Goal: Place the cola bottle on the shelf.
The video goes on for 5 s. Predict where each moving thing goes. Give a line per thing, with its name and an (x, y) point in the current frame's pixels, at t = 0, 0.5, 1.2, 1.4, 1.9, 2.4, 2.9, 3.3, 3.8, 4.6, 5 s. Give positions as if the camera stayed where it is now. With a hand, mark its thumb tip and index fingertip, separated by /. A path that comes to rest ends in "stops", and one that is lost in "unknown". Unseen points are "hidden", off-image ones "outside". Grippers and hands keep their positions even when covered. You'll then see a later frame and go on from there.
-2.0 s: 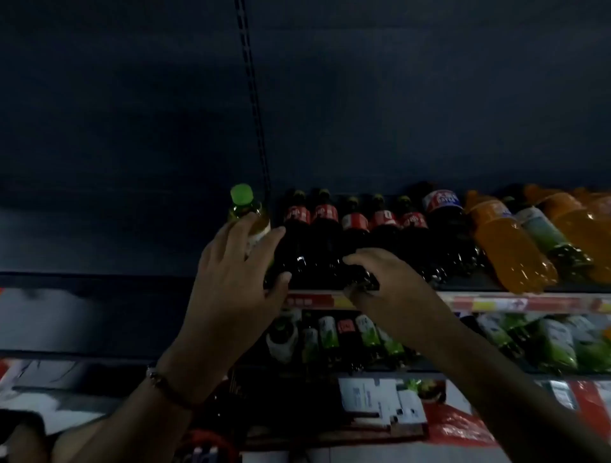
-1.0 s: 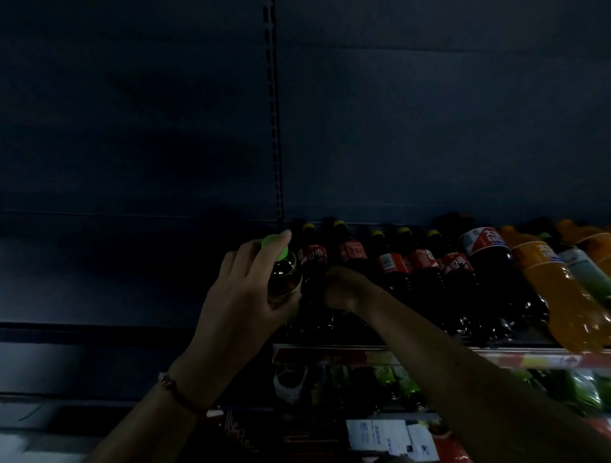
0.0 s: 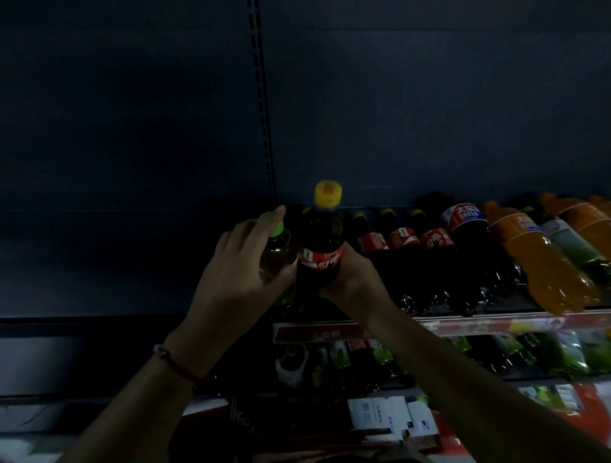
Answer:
small yellow-capped cola bottle: (378, 260) (378, 260) (378, 260) (378, 260) (379, 246) (357, 226) (361, 238) (358, 248) (363, 248) stops
left hand: (295, 267)/(280, 204) (292, 269)/(280, 206) (308, 263)/(277, 190) (330, 248)/(306, 159) (326, 246)/(324, 174) (327, 245)/(322, 174) (327, 245)/(322, 174) (325, 246)/(319, 175) (344, 242)/(334, 163) (357, 239)/(372, 169) (364, 244)/(372, 168)
right hand: (301, 289)/(317, 245) (309, 287)/(325, 247) (338, 293)/(358, 236) (327, 304)/(352, 246) (341, 257)/(351, 271) (357, 283)/(350, 248) (341, 272)/(350, 240) (350, 277)/(354, 238) (362, 278)/(379, 227) (382, 281)/(396, 257) (413, 267)/(400, 269)

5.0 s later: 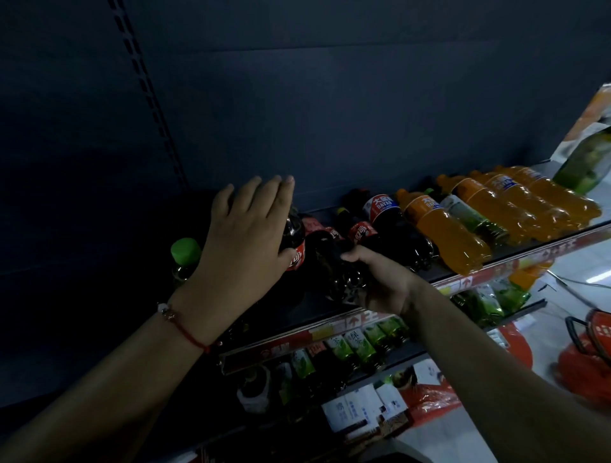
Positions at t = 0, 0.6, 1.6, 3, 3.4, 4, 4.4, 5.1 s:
small yellow-capped cola bottle: (332, 260) (330, 232) (326, 239) (340, 231) stops
small yellow-capped cola bottle: hidden hidden hidden (381, 212) (386, 233) (368, 230) (374, 228) (384, 222)
small yellow-capped cola bottle: (370, 242) (370, 242) (370, 242) hidden hidden hidden hidden (384, 234)
left hand: (290, 252)/(281, 179) (295, 252)/(280, 178) (314, 236)/(302, 169) (416, 234)/(382, 215) (398, 263)/(366, 225) (385, 271)/(345, 236) (387, 281)/(355, 241) (379, 221)/(368, 157)
right hand: (340, 263)/(330, 268) (319, 278)/(318, 238) (322, 265)/(327, 214) (403, 280)/(406, 210) (366, 196)/(354, 187) (342, 187)/(354, 194) (345, 194)/(351, 193) (373, 268)/(391, 236)

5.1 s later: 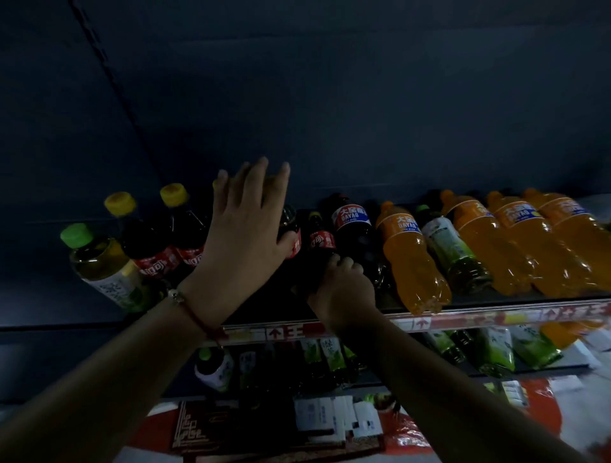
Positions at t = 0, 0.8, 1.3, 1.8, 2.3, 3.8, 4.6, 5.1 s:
small yellow-capped cola bottle: (323, 250) (327, 241) (336, 232) (320, 250) stops
large red-capped cola bottle: (358, 241) (358, 241) (358, 241) (358, 241) (358, 241) (370, 223) (371, 221) (364, 229)
left hand: (291, 237)/(279, 165) (286, 236)/(276, 169) (287, 237)/(277, 169) (293, 236)/(274, 164) (329, 239)/(327, 154) (368, 214)/(336, 157) (398, 198)/(375, 156) (392, 212)/(369, 145)
right hand: (294, 285)/(336, 253) (336, 254)/(325, 252) (317, 280)/(321, 249) (307, 283)/(327, 239) (351, 259)/(376, 223) (353, 250)/(363, 233) (349, 262)/(374, 221) (345, 271)/(367, 232)

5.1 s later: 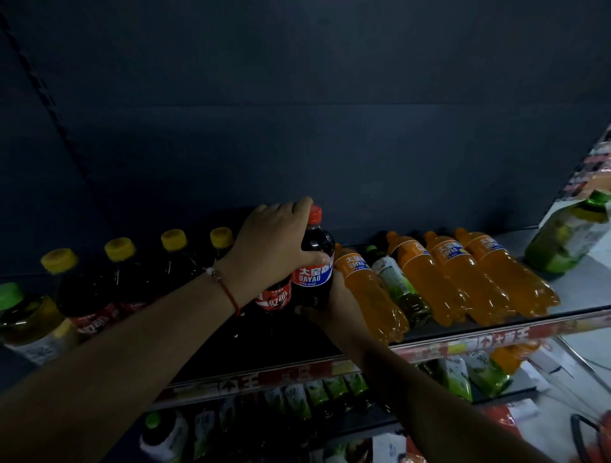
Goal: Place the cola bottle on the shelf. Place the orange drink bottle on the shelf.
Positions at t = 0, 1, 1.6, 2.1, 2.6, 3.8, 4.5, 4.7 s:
orange drink bottle: (370, 294) (361, 290) (363, 315) (369, 325) (369, 271) (349, 271) (361, 267) (358, 267)
left hand: (333, 256)/(310, 197) (361, 310)/(361, 267) (394, 297)/(347, 286) (392, 305)/(359, 309) (413, 289)/(374, 240) (372, 284)/(360, 230) (384, 276)/(379, 234) (376, 281)/(376, 238)
right hand: (298, 314)/(317, 274) (373, 330)/(368, 284) (390, 345)/(390, 322) (401, 323)/(391, 325) (384, 325)/(386, 285) (362, 293)/(353, 276) (386, 304)/(400, 269) (390, 297)/(400, 264)

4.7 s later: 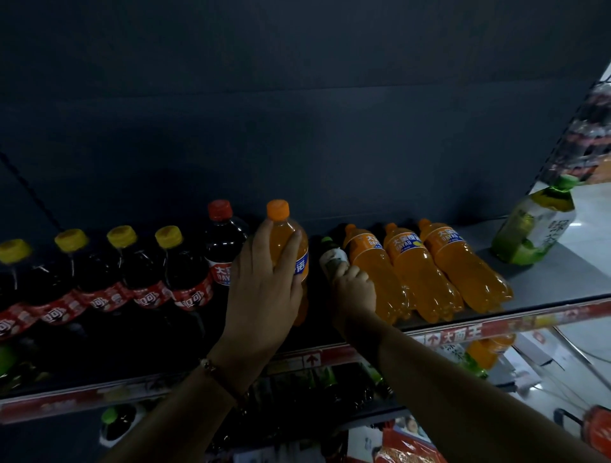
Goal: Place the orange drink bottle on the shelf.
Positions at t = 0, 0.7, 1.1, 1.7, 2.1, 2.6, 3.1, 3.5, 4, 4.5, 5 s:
small green tea bottle: (337, 270) (328, 290) (329, 277) (330, 275) (328, 272) stops
orange drink bottle: (377, 273) (377, 273) (377, 273) (377, 273) (377, 273) (377, 273) (383, 267) (378, 277) (378, 272) (374, 244) (368, 247)
left hand: (295, 279)/(292, 234) (296, 280)/(292, 235) (299, 282)/(291, 233) (299, 288)/(286, 237) (307, 329)/(305, 288) (393, 321)/(386, 274) (417, 288)/(385, 283) (401, 297)/(390, 279) (400, 320)/(383, 289) (392, 307)/(368, 272) (393, 323)/(359, 282)
right hand: (333, 293)/(346, 259) (335, 298)/(318, 308) (313, 306)/(323, 277) (311, 296)/(325, 268) (331, 313)/(341, 271) (398, 319)/(380, 277) (401, 269)/(388, 264) (376, 261)/(380, 264) (373, 241)/(370, 255) (377, 246)/(363, 227) (367, 265)/(364, 227)

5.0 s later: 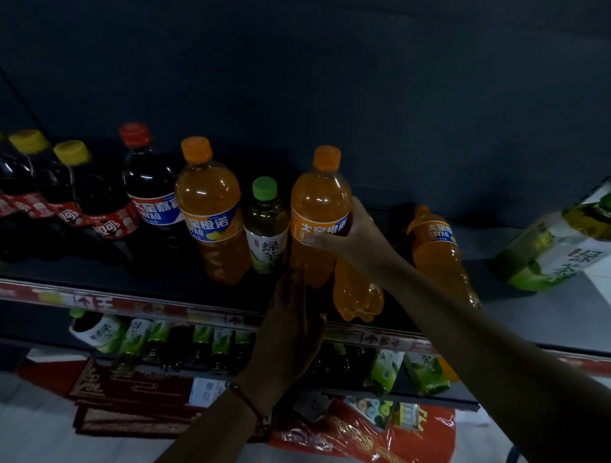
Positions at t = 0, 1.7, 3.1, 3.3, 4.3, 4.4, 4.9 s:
orange drink bottle: (358, 272) (386, 271) (407, 223) (404, 227) (393, 226) stops
left hand: (326, 311)/(299, 258) (347, 252)/(358, 185) (422, 257)/(384, 193) (415, 264)/(379, 202) (404, 285)/(408, 237) (423, 293)/(424, 252) (487, 274)/(470, 237)
right hand: (306, 241)/(324, 197) (351, 285)/(382, 277) (375, 279)/(402, 243) (402, 252)/(397, 236) (393, 291)/(414, 238) (412, 292)/(428, 242) (450, 316)/(457, 274)

